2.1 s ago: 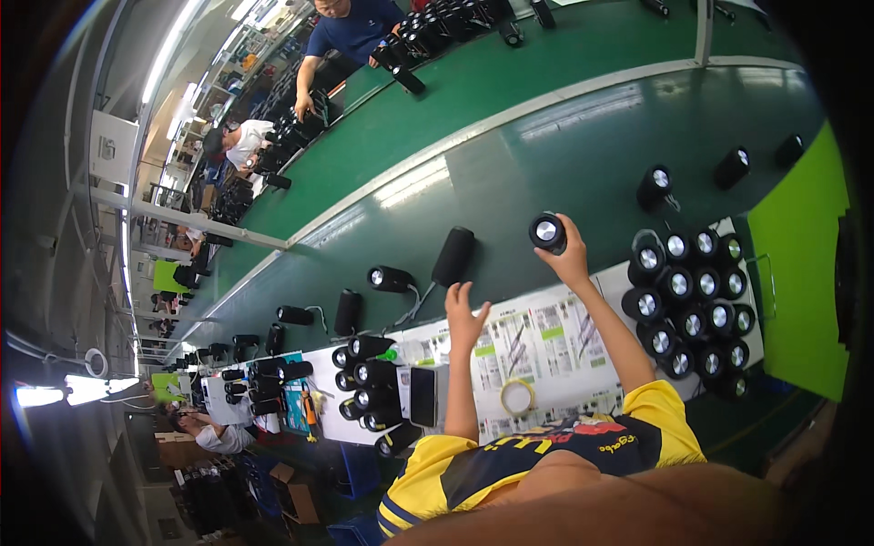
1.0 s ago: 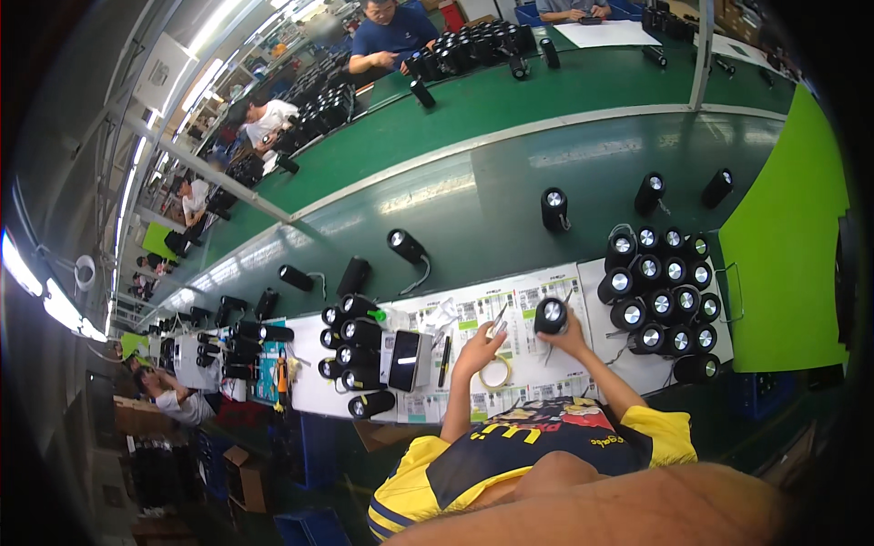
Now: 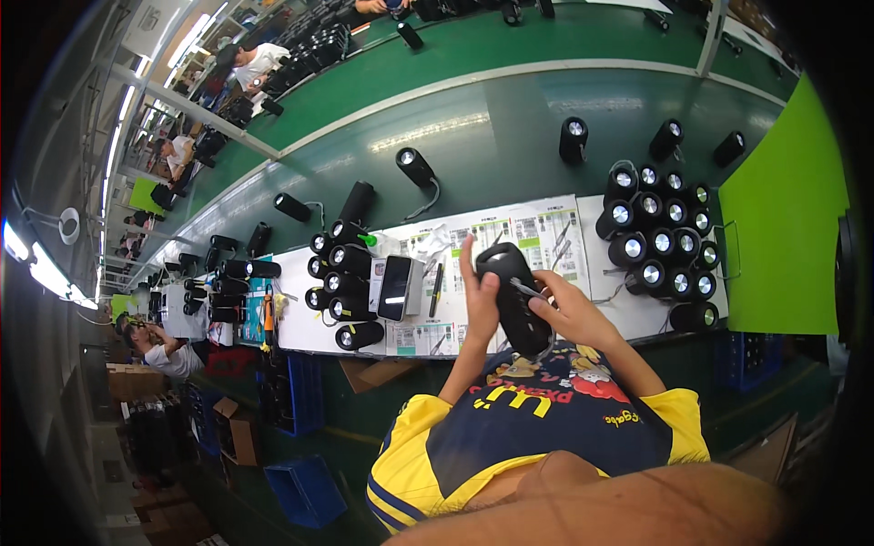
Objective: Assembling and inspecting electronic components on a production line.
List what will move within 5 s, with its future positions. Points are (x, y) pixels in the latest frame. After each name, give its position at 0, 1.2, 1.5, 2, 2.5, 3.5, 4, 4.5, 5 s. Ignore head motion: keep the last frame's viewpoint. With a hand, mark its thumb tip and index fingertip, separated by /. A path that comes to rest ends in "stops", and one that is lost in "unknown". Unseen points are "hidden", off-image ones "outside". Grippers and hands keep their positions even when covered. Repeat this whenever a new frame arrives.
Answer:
black cylindrical speaker: (516, 298) (493, 274) (492, 286) (524, 273) (478, 276) (524, 121) (566, 145) stops
black cylindrical speaker: (415, 167) (415, 167) (415, 167) (415, 167) (415, 167) (478, 139) (502, 165) (550, 273) (642, 276)
left hand: (493, 274)/(472, 239) (441, 259)/(468, 236) (428, 277)/(469, 240) (487, 261)/(521, 249) (472, 302)/(471, 249) (493, 160)/(465, 139) (503, 187)/(483, 159) (528, 301)/(509, 268) (511, 276)/(509, 264)
right hand: (533, 303)/(535, 281) (520, 324)/(536, 273) (526, 326)/(516, 278) (524, 306)/(519, 264) (510, 330)/(506, 253) (532, 172)/(548, 142) (543, 184)/(564, 170) (547, 290)/(556, 254) (657, 315)/(672, 218)

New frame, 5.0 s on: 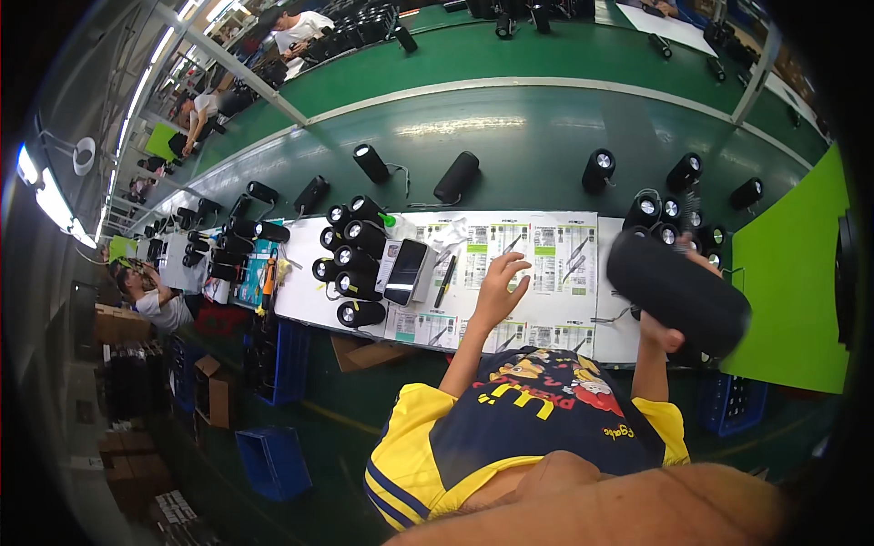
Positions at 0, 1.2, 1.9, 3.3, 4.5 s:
black cylindrical speaker: (677, 292) (515, 282) (516, 289) (549, 280) (599, 166)
left hand: (527, 280)/(527, 268) (474, 267)/(468, 235) (463, 259)/(482, 243) (504, 255)/(550, 255) (540, 218)/(523, 188)
right hand: (668, 337)/(693, 250) (528, 354)/(540, 349) (565, 302)/(525, 296) (550, 345)/(555, 293) (588, 176)/(614, 161)

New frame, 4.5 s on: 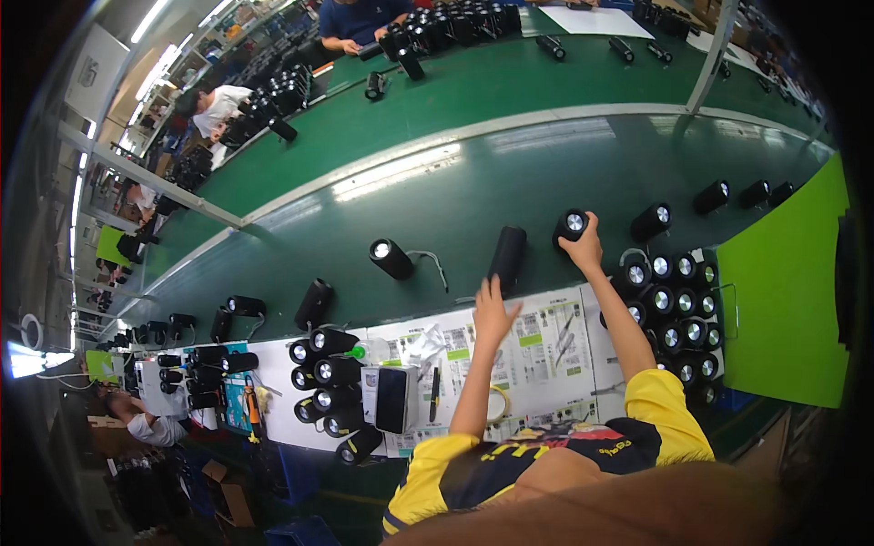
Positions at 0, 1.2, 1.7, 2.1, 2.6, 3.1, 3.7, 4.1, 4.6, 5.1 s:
black cylindrical speaker: (572, 227) (673, 237) stops
black cylindrical speaker: (507, 259) (663, 544) (531, 464) (488, 475) (487, 474) (517, 478) (552, 478) (541, 488) (551, 418) (586, 235)
black cylindrical speaker: (391, 258) (391, 258) (391, 258) (391, 258) (391, 258) (391, 258) (391, 258) (391, 258) (391, 258) (508, 225)
left hand: (519, 304)/(494, 276) (518, 411)/(522, 395) (543, 461)/(484, 428) (457, 441)/(440, 402) (423, 432)/(462, 399) (483, 451)/(467, 401) (498, 417)/(524, 397) (493, 407)/(531, 392) (545, 419)/(531, 366) (520, 242)/(484, 211)
right hand: (562, 240)/(587, 215) (595, 507)/(664, 425) (511, 459)/(533, 392) (527, 455)/(519, 452) (539, 475)/(523, 464) (537, 465)/(546, 419) (550, 460)/(561, 438) (555, 494)/(540, 478) (544, 416)/(546, 367) (573, 246)/(599, 222)

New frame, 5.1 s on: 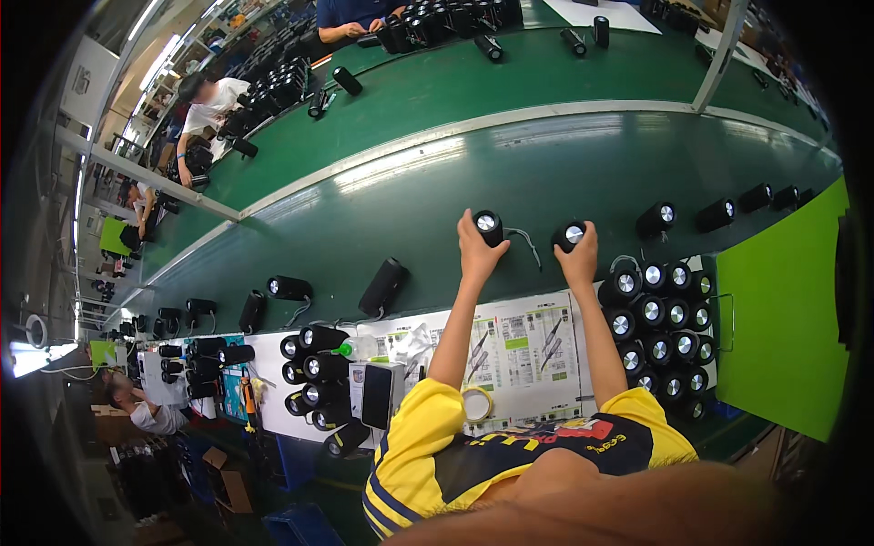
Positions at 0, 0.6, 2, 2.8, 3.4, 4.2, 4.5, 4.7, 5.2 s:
black cylindrical speaker: (569, 238) (683, 240) stops
black cylindrical speaker: (486, 228) (511, 363) outside outside (479, 521) (484, 517) (523, 478) (521, 476) (493, 426)
left hand: (505, 242)/(467, 211) (499, 354)/(504, 354) (522, 508)/(499, 467) (461, 433)/(434, 402) (440, 425)/(437, 396) (421, 440)/(469, 399) (486, 404)/(528, 395) (483, 399)/(520, 395) (476, 433)/(483, 368)
right hand: (559, 246)/(587, 222) (518, 306)/(534, 271) (583, 543)/(629, 457) (501, 510)/(499, 498) (527, 459)/(504, 429) (538, 472)/(503, 440) (527, 459)/(544, 434) (518, 468)/(524, 445) (491, 439)/(499, 373)

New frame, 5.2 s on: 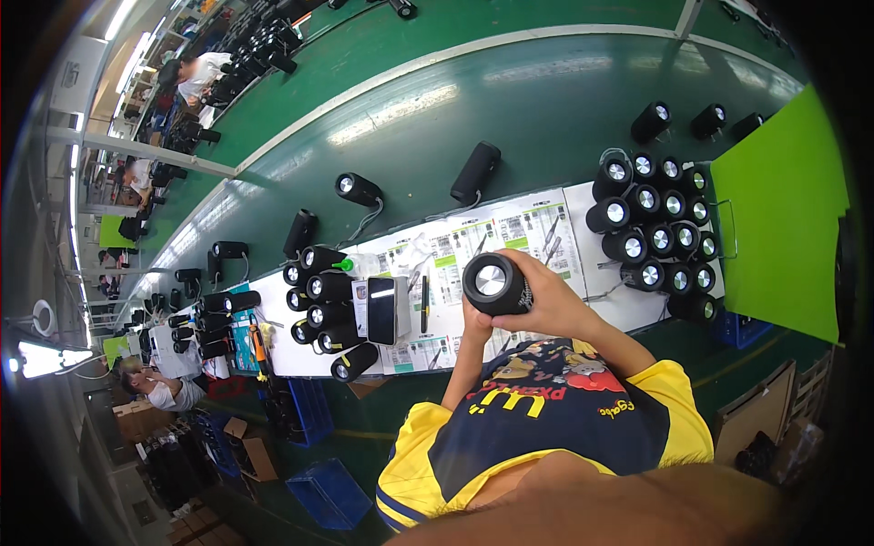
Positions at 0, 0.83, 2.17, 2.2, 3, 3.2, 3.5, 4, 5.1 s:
black cylindrical speaker: (496, 284) (658, 138) stops
black cylindrical speaker: (475, 173) (497, 172) (538, 314) (517, 312) (512, 335) (506, 312) (517, 322) (520, 339) (510, 317)
left hand: (483, 319)/(486, 260) (499, 197)/(477, 179) (529, 358)/(478, 282) (538, 354)/(479, 279) (475, 294)/(464, 262) (457, 286)/(455, 256) (464, 290)/(472, 263) (467, 344)/(489, 284) (474, 311)/(476, 267)
right hand: (499, 323)/(500, 251) (521, 184)/(521, 142) (546, 367)/(559, 279) (518, 348)/(530, 274) (530, 415)/(551, 404) (529, 435)/(529, 422) (557, 341)/(547, 300) (554, 377)/(560, 304) (553, 354)/(557, 301)

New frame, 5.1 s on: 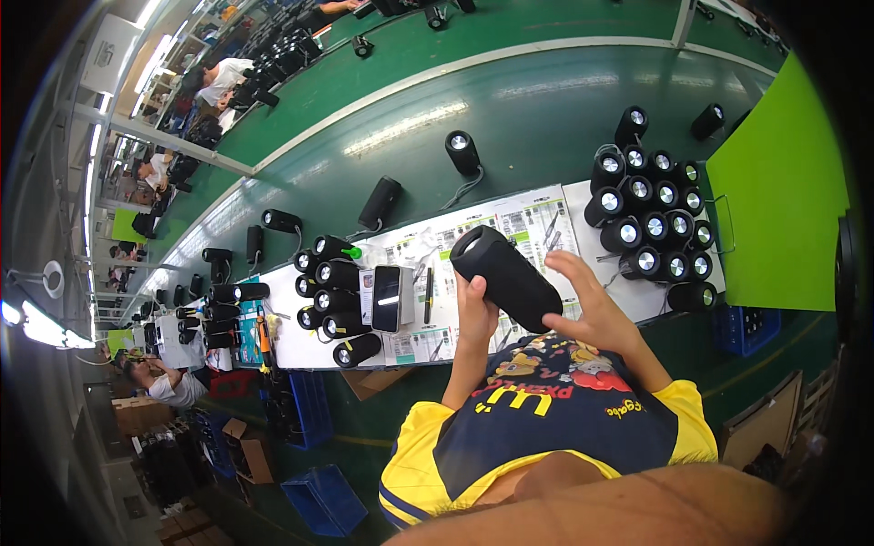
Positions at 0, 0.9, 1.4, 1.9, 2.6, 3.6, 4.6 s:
black cylindrical speaker: (505, 280) (517, 247) stops
roll of yellow tape: hidden (473, 290) (482, 301) (501, 304) (504, 316) (496, 314) (485, 312)
left hand: (471, 275)/(474, 240) (529, 273)/(513, 236) (495, 317)/(489, 308) (512, 318)/(506, 316) (518, 335)/(512, 330) (518, 323)/(512, 318) (519, 274)/(503, 240)
right hand: (550, 321)/(550, 264) (530, 271)/(523, 251) (528, 272)/(522, 258) (523, 300)/(518, 279) (522, 305)/(518, 293) (520, 307)/(521, 301) (526, 279)/(518, 268)

